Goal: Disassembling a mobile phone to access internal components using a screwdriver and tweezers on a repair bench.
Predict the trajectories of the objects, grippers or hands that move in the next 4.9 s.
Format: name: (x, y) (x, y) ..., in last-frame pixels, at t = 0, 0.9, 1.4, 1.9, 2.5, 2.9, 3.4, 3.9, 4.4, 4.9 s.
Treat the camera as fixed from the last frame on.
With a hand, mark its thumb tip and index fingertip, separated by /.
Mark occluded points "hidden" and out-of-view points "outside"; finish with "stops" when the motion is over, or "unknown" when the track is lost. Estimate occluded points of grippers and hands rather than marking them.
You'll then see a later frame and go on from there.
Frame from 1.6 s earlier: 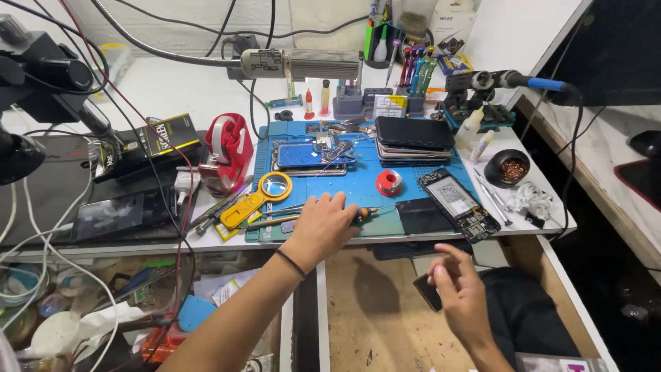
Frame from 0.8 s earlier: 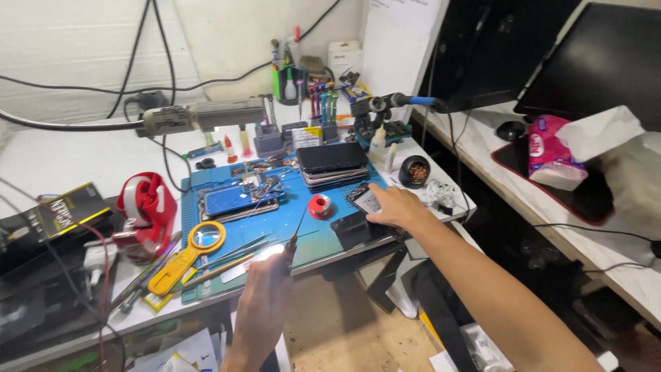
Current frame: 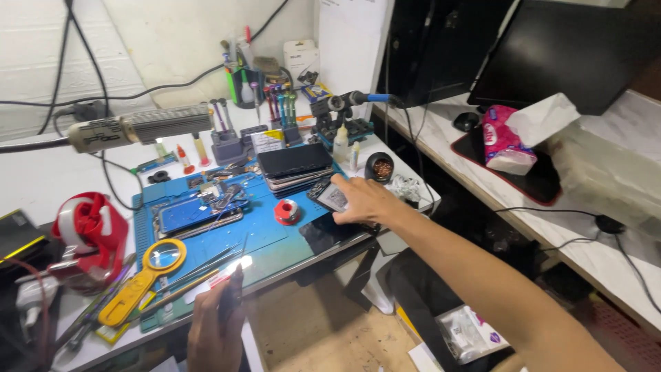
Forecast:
orange and black electric rotary tool: (233, 289) (235, 309) (308, 279) (292, 289) (234, 270) (236, 291) (248, 291) (221, 283) (218, 285) (243, 294)
black phone body without screen: (337, 198) (338, 238) (338, 304) (340, 312) (297, 254) (351, 220) (370, 210) (361, 225) stops
left hand: (243, 305)/(231, 281) (265, 302)/(244, 303) (300, 299)/(287, 292) (299, 318)/(276, 312) (278, 268)/(255, 279) (256, 314)/(242, 282) (265, 318)/(246, 269) (252, 319)/(216, 274) (254, 337)/(209, 279) (265, 336)/(249, 281)
right hand: (337, 217)/(337, 187) (329, 223)/(325, 233) (326, 304)/(323, 302) (322, 244)/(318, 293) (291, 258)/(270, 253) (346, 221)/(331, 204) (355, 210)/(355, 183) (340, 236)/(344, 201) (329, 249)/(336, 209) (333, 249)/(340, 208)

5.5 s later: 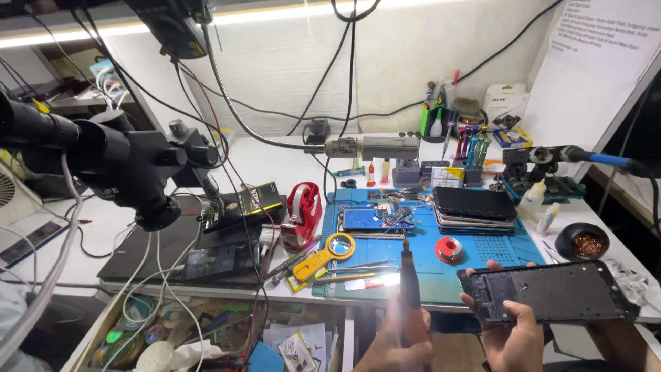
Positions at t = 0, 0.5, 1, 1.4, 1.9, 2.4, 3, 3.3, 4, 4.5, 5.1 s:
orange and black electric rotary tool: (409, 289) (419, 299) (422, 298) (421, 301) (403, 300) (400, 303) (390, 311) (383, 310) (383, 307) (380, 303) (377, 303)
black phone body without screen: (547, 293) (540, 293) (524, 293) (525, 293) (506, 282) (495, 274) (484, 270) (489, 272) (482, 274) (480, 275) (476, 273)
left hand: (434, 346)/(424, 292) (419, 355)/(431, 290) (426, 365)/(422, 278) (428, 368)/(424, 292) (414, 325)/(413, 304) (406, 324)/(407, 303) (391, 322)/(396, 295) (386, 320)/(388, 299) (385, 315)/(385, 300) (384, 311)/(384, 295) (380, 311)/(380, 291)
right hand: (505, 304)/(526, 263) (503, 298)/(519, 264) (494, 296)/(487, 267) (493, 297)/(498, 266) (477, 286)/(469, 259) (471, 275)/(462, 251) (458, 272)/(444, 252) (462, 272)/(447, 258) (456, 276)/(441, 258) (456, 278)/(441, 258) (458, 279)/(438, 264)

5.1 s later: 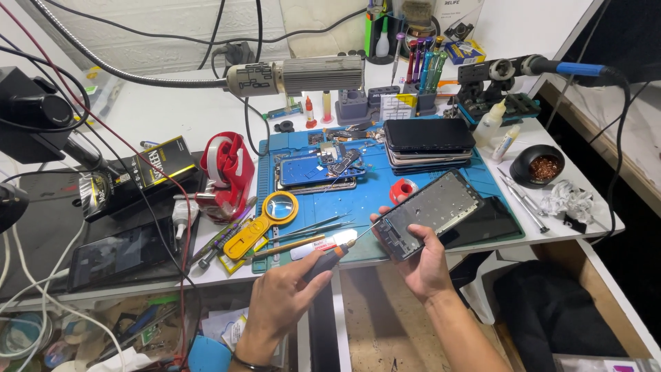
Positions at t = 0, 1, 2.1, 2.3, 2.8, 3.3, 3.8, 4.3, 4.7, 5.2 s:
orange and black electric rotary tool: (322, 265) (313, 269) (314, 265) (310, 260) (315, 264) (315, 265) (313, 262) (314, 259) (310, 258) (306, 256)
black phone body without screen: (428, 215) (417, 217) (401, 225) (400, 225) (396, 226) (396, 228) (394, 230) (392, 234) (391, 237) (387, 240)
left hand: (327, 275)/(325, 250) (315, 280)/(313, 261) (321, 275)/(316, 249) (315, 271)/(308, 246) (319, 276)/(314, 250) (317, 278)/(313, 251) (316, 276)/(311, 250) (314, 273)/(312, 247) (312, 270)/(307, 244) (311, 268)/(304, 242)
right hand: (409, 224)/(387, 209) (406, 234)/(384, 209) (395, 244)/(366, 228) (395, 244)/(366, 229) (393, 247)/(364, 232) (392, 249)/(364, 233) (391, 250)/(362, 235) (391, 254)/(360, 241) (390, 258)/(357, 245) (388, 261)/(356, 252)

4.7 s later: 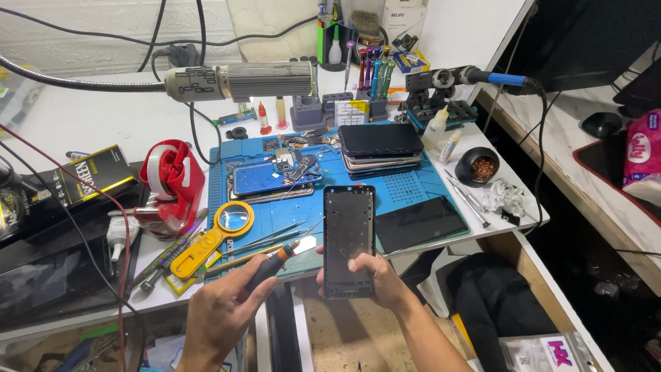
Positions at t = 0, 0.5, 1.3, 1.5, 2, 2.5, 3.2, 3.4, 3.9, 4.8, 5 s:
orange and black electric rotary tool: (268, 270) (263, 269) (250, 263) (253, 263) (252, 263) (255, 265) (303, 270) (300, 267) (292, 265) (281, 264) (296, 280)
black phone body without screen: (349, 242) (345, 245) (340, 250) (341, 248) (340, 254) (344, 253) (350, 237) (341, 241) (332, 246) (364, 228) (393, 220)
left hand: (270, 283)/(265, 255) (269, 280)/(261, 253) (258, 272)/(248, 248) (261, 274)/(250, 251) (261, 273)/(251, 251) (263, 275)/(254, 252) (305, 286)/(301, 244) (302, 283)/(296, 244) (296, 278)/(289, 240) (289, 279)/(281, 238) (302, 293)/(303, 256)
right hand: (349, 263)/(316, 253) (347, 267)/(316, 260) (343, 274)/(312, 270) (345, 268)/(314, 265) (345, 273)/(314, 271) (348, 271)/(317, 270) (341, 256)/(334, 274) (334, 261)/(320, 278) (327, 268)/(312, 290) (353, 243)/(338, 223) (375, 234)/(349, 223)

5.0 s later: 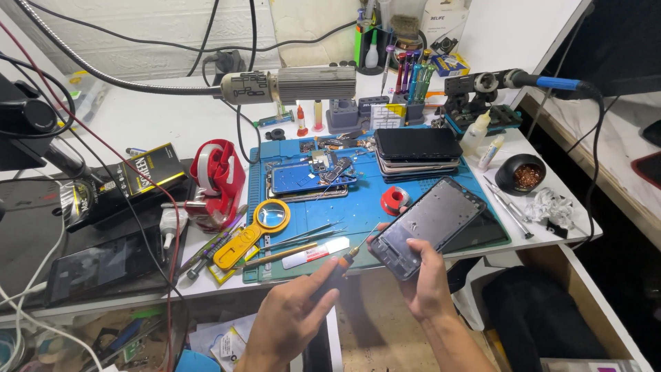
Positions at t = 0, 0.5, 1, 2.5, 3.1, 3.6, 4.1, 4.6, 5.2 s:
orange and black electric rotary tool: (328, 281) (326, 288) (320, 288) (320, 286) (315, 277) (307, 270) (297, 265) (303, 266) (303, 267)
black phone body without screen: (428, 227) (434, 227) (432, 227) (403, 236) (394, 241) (383, 252) (376, 260) (374, 259) (369, 264)
left hand: (334, 294)/(336, 259) (329, 302)/(335, 266) (319, 302)/(327, 267) (319, 302)/(326, 266) (315, 296)/(318, 254) (308, 288)/(309, 249) (302, 280)/(299, 242) (307, 282)/(307, 244) (308, 283)/(307, 243)
right hand: (409, 240)/(382, 228) (415, 241)/(397, 220) (420, 240)/(397, 226) (398, 254)/(373, 227) (391, 261)/(364, 236) (382, 272)/(350, 249) (378, 280)/(345, 264) (376, 278)/(344, 262) (373, 284)/(342, 270)

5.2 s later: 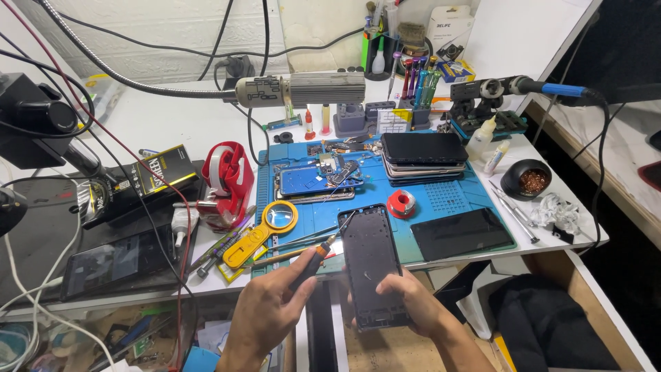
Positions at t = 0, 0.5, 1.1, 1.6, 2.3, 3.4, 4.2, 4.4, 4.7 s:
orange and black electric rotary tool: (309, 269) (286, 272) (373, 319) (347, 274) (405, 255) (340, 299) stops
black phone body without screen: (374, 267) (376, 277) (385, 350) (367, 258) (423, 239) (473, 247) (471, 247) (469, 247) (479, 247)
left hand: (313, 284)/(313, 245) (313, 285)/(292, 270) (348, 311)/(345, 324) (344, 295)/(323, 272) (420, 285)/(388, 262) (345, 307)/(343, 285) (342, 306)/(339, 287) (341, 305)/(338, 287) (340, 303)/(347, 291)
right hand: (377, 286)/(347, 272) (383, 292)/(349, 284) (382, 330)/(373, 322) (430, 247)/(349, 259) (411, 270)/(383, 229) (505, 247)/(456, 221) (515, 246)/(454, 220) (513, 246)/(446, 221) (516, 252)/(453, 225)

